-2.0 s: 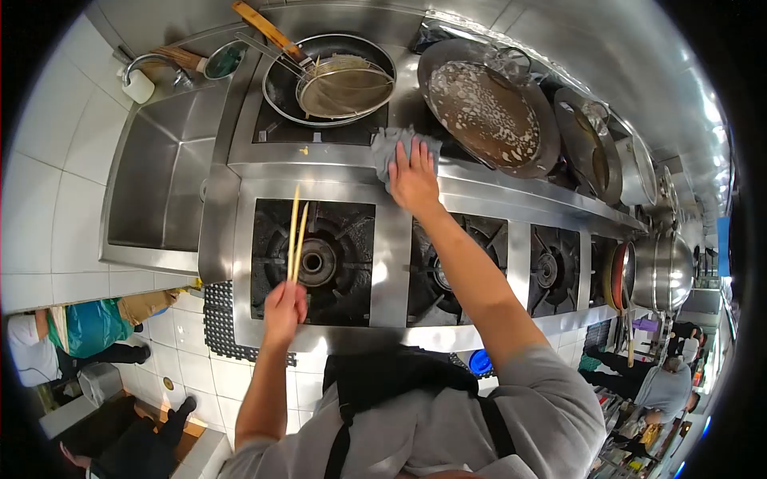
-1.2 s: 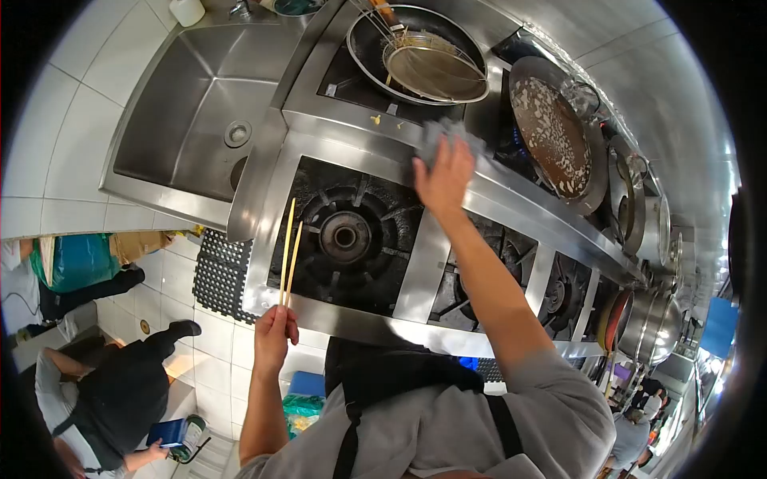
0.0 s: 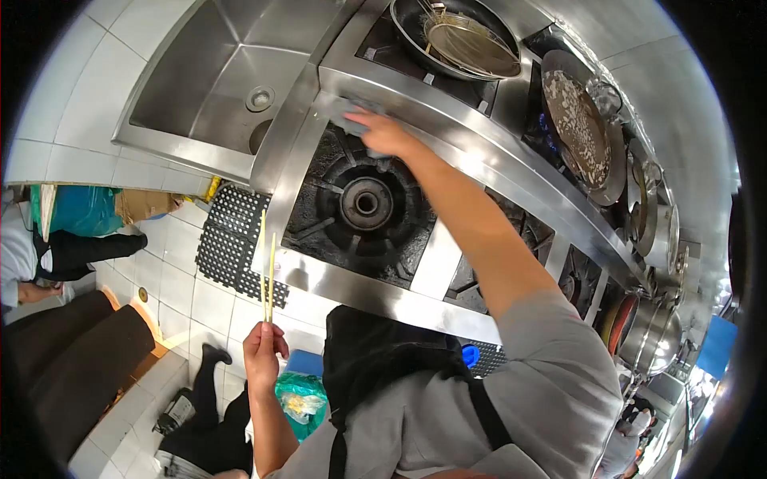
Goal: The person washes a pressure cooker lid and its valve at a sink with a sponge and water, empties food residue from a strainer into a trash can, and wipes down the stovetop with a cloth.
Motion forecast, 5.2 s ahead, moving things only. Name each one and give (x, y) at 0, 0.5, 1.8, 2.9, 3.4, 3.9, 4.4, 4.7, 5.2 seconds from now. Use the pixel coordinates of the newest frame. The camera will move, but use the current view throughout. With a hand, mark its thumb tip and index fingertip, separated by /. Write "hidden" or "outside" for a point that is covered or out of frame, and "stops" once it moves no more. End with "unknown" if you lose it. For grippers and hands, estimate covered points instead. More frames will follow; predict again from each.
gray cloth: (360, 125) (290, 280) (497, 381) (570, 195) (611, 244) (581, 221) (571, 225) (510, 198) (560, 228)
pair of wooden chopsticks: (267, 268) (249, 270) (501, 132) (499, 125) stops
left hand: (265, 323)/(281, 337) (244, 332)/(263, 344) (492, 142)/(499, 157) (440, 322)/(437, 318) (342, 335)/(333, 333) (273, 374)/(271, 373) (320, 316)/(316, 313) (353, 309)/(342, 305) (333, 366)/(326, 365)
right hand: (367, 136)/(347, 116) (308, 299)/(293, 309) (494, 396)/(502, 379) (564, 200)/(571, 186) (602, 247)/(617, 238) (589, 206)/(578, 225) (561, 237)/(566, 222) (503, 218)/(498, 197) (566, 240)/(560, 226)

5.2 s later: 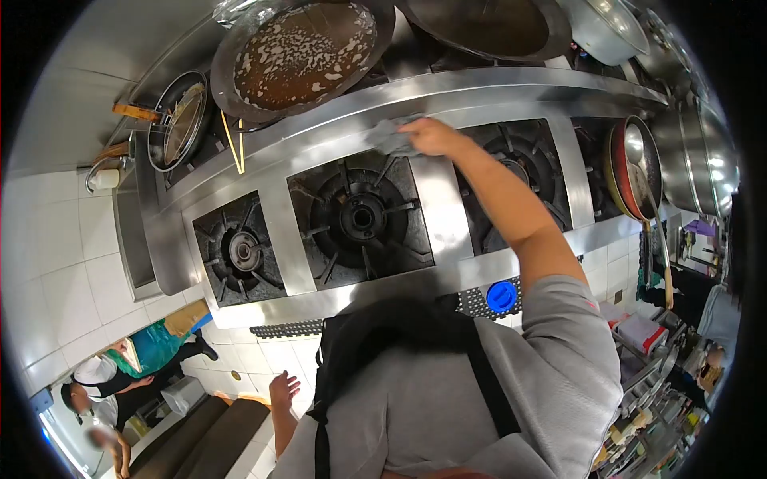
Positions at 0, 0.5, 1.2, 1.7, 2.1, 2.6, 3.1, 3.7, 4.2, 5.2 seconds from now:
gray cloth: (393, 137) (468, 287) (449, 232) (454, 125) (569, 143) (521, 269) (361, 338) (443, 294) (244, 329) (219, 339)
left hand: (284, 370)/(288, 371) (286, 327)/(290, 328) (290, 348)/(291, 348) (363, 390)/(361, 389) (360, 385)/(360, 384) (338, 396)/(339, 394) (343, 408)/(343, 406) (398, 414)/(401, 415) (375, 417)/(380, 415) (374, 412)/(378, 409)
right hand: (411, 142)/(397, 133) (482, 308)/(481, 291) (433, 246)/(432, 224) (474, 130)/(455, 122) (571, 163)/(570, 145) (507, 283)/(518, 267) (375, 334)/(372, 320) (458, 304)/(436, 288) (261, 335)/(232, 333) (232, 343)/(211, 337)

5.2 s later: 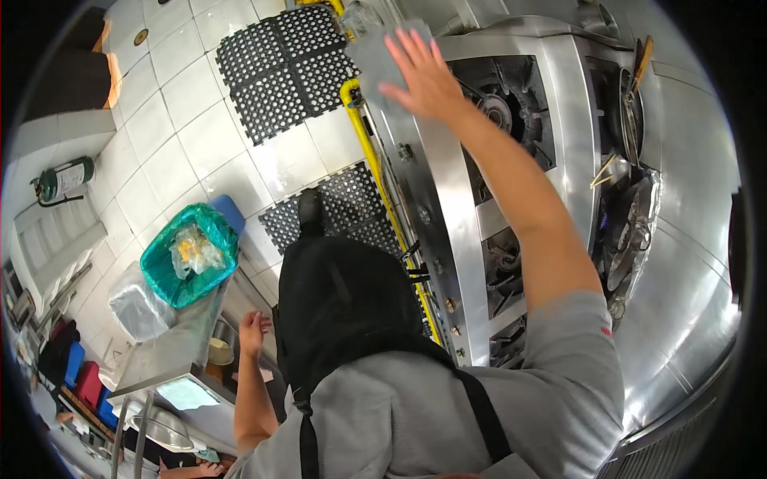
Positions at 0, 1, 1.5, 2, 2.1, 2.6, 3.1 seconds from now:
gray cloth: (389, 62) (480, 345) (442, 373) (453, 395) (454, 396) (471, 402) (505, 378)
left hand: (259, 311)/(263, 312) (344, 187)/(342, 184) (439, 375)/(470, 376) (448, 394)/(465, 393) (454, 394)/(463, 394) (487, 395)/(483, 391) (505, 378)/(508, 376)
right hand: (383, 90)/(392, 41) (470, 357)/(477, 351) (451, 370)/(452, 352) (446, 403)/(455, 390) (444, 404)/(453, 394) (463, 411)/(467, 406) (484, 386)/(495, 382)

